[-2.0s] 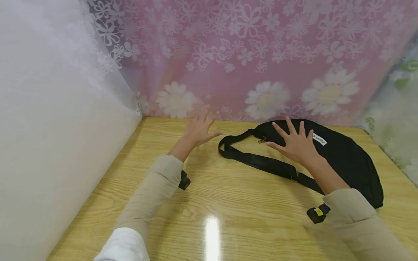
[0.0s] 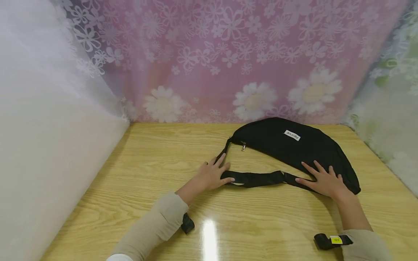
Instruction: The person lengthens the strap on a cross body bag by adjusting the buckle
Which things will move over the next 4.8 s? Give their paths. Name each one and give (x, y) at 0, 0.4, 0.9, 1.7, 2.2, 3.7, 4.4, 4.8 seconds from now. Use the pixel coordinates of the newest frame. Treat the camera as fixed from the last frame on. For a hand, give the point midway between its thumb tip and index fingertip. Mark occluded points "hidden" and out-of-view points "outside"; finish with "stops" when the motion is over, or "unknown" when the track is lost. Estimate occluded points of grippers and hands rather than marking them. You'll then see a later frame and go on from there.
black crossbody bag with strap: (293, 146) (289, 145) (290, 145) (267, 144) (262, 145) (246, 145) (240, 145) (233, 146)
left hand: (237, 171) (237, 156) (247, 146) (228, 154) (220, 155) (214, 157) (211, 160) (205, 162)
right hand: (304, 170) (309, 169) (323, 175) (304, 168) (300, 169) (280, 163) (266, 162) (261, 161)

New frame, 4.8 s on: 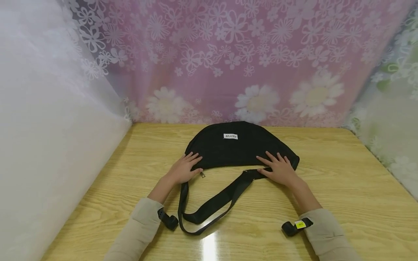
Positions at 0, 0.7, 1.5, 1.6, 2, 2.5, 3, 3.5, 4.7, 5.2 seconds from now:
left hand: (207, 163) (204, 161) (205, 161) (206, 163) (207, 164) (207, 163) (217, 168) (210, 176) (217, 178) (215, 180)
right hand: (262, 163) (268, 162) (268, 161) (269, 161) (269, 160) (250, 170) (261, 169) (256, 172) (239, 222) (254, 179)

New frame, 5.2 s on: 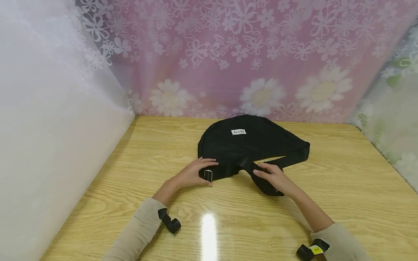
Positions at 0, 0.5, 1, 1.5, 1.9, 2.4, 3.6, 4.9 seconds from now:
left hand: (220, 174) (216, 175) (215, 174) (214, 171) stops
right hand: (260, 174) (261, 160) (222, 171) (214, 174) (214, 170) (216, 169) (218, 168) (218, 165)

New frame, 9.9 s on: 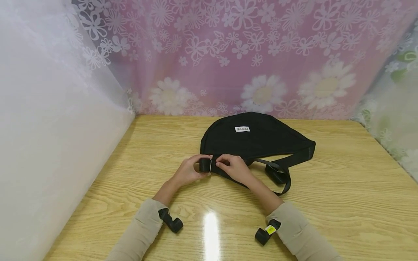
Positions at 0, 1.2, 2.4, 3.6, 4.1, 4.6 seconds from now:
right hand: (220, 164) (215, 166) (213, 170) (218, 167) (220, 169) (222, 168)

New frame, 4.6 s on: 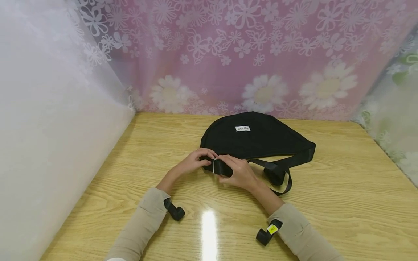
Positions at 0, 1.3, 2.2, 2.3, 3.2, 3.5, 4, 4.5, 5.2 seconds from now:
left hand: (216, 161) (215, 162) (214, 165) (213, 165) (213, 162) (223, 164) (229, 164) (230, 168) (230, 169)
right hand: (222, 167) (223, 167) (223, 169) (223, 169) (227, 167) (229, 165) (234, 163) (236, 164) (237, 166)

